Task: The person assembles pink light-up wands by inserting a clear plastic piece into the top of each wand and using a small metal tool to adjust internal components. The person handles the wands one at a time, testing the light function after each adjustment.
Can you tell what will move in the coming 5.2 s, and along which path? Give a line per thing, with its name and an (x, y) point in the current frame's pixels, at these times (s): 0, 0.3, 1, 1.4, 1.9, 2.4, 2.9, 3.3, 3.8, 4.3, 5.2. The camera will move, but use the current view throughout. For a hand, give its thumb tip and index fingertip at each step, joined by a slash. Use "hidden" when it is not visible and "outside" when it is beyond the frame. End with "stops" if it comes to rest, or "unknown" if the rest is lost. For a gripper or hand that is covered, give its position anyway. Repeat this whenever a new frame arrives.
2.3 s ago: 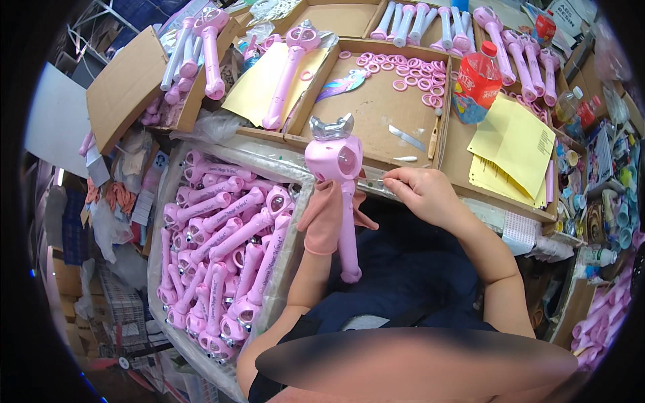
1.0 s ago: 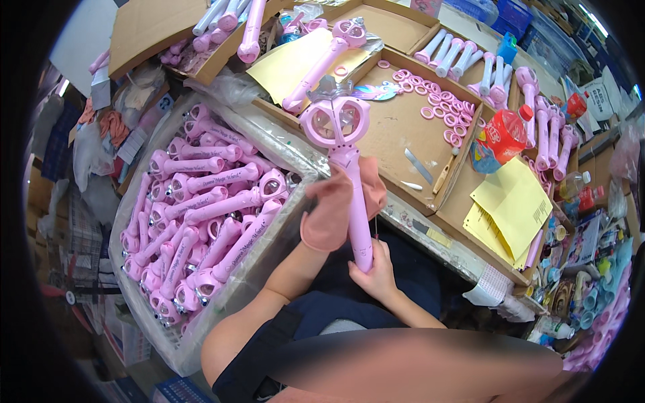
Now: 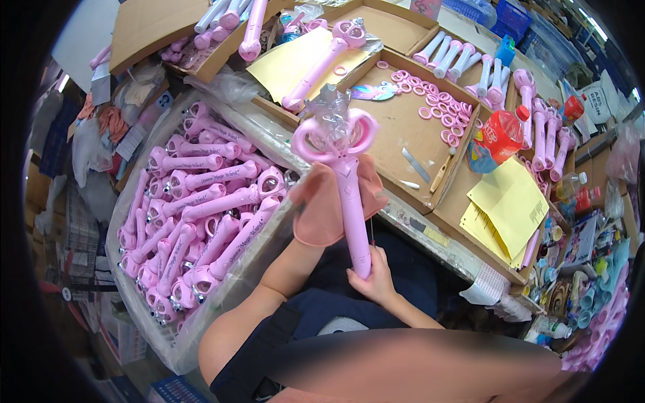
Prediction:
peach wiping cloth: (322, 204) (325, 209) (336, 229) (312, 197) (332, 217) (311, 198) (329, 228) (325, 219) (325, 215) (321, 210) (313, 212)
left hand: (365, 179)/(374, 183) (359, 183)/(369, 183) (383, 226)/(381, 226) (304, 144)/(359, 158) (363, 198)/(364, 189) (301, 150)/(352, 161) (379, 224)/(370, 208) (337, 175)/(366, 185) (313, 168)/(361, 178) (322, 167)/(359, 169) (318, 170)/(362, 180)

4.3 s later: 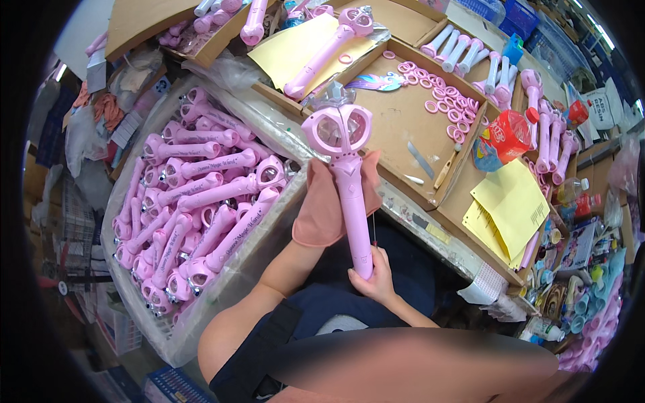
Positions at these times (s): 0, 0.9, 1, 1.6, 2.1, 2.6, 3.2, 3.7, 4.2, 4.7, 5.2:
peach wiping cloth: (322, 204) (316, 207) (309, 196) (334, 220) (321, 202) (329, 212) (334, 217) (314, 196) (335, 224) (318, 197) (330, 210)
left hand: (325, 159)/(363, 162) (322, 163)/(367, 174) (305, 151)/(359, 161) (362, 195)/(369, 207) (338, 163)/(363, 174) (345, 175)/(368, 191) (363, 194)/(368, 201) (298, 145)/(359, 153) (379, 199)/(375, 210) (301, 148)/(368, 155) (325, 162)/(373, 182)

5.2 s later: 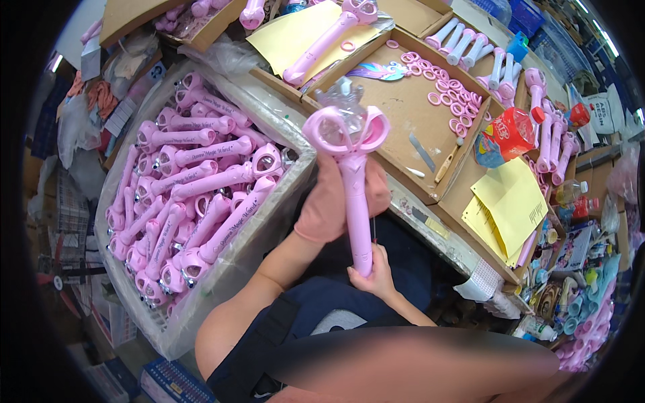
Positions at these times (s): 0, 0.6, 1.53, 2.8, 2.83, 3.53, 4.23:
pink wand with silver crown: (354, 177) (342, 181) (351, 179) (344, 187) (343, 186) (370, 193) (363, 187)
peach wiping cloth: (329, 201) (315, 191) (325, 214) (314, 196) (314, 196) (339, 198) (328, 196)
thin metal tool with red handle: (375, 232) (368, 232) (368, 228) hidden hidden (429, 106) (427, 123)
left hand: (325, 152)/(374, 174) (293, 145)/(378, 161) (363, 194)/(365, 183) (307, 144)/(368, 155) (306, 143)/(369, 157) (363, 152)/(399, 147) (362, 157)/(396, 169)
right hand: (348, 271)/(363, 243) (348, 275)/(363, 247) (351, 264)/(359, 236) (361, 271)/(351, 254) (360, 269)/(352, 251) (386, 156)/(415, 112) (413, 155)/(414, 127)

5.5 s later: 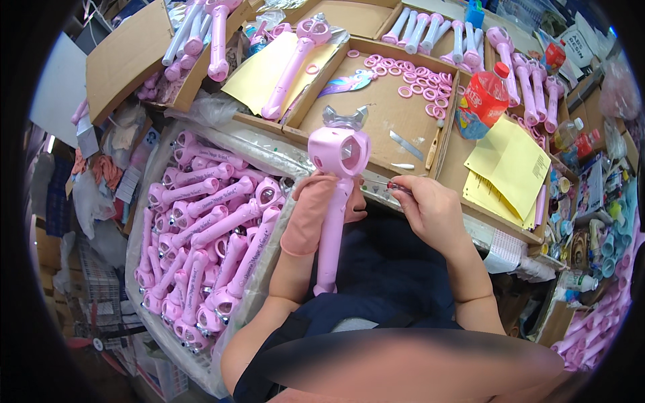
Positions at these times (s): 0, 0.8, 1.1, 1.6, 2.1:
pink wand with silver crown: (338, 196) (337, 196) (346, 198) (331, 184) (328, 179)
peach wiping cloth: (309, 213) (308, 237) (307, 239) (309, 221) (312, 203)
thin metal tool with red handle: (388, 184) (394, 204) (395, 211) (405, 213) hidden
left hand: (332, 181)/(354, 178) (350, 206)/(338, 177) (343, 213)/(344, 188) (332, 186)/(337, 170) (317, 167)/(337, 152)
right hand: (394, 196)/(397, 182) (398, 213)/(402, 207) (403, 214)/(401, 213) (404, 216)/(408, 219) (353, 262)/(375, 252)

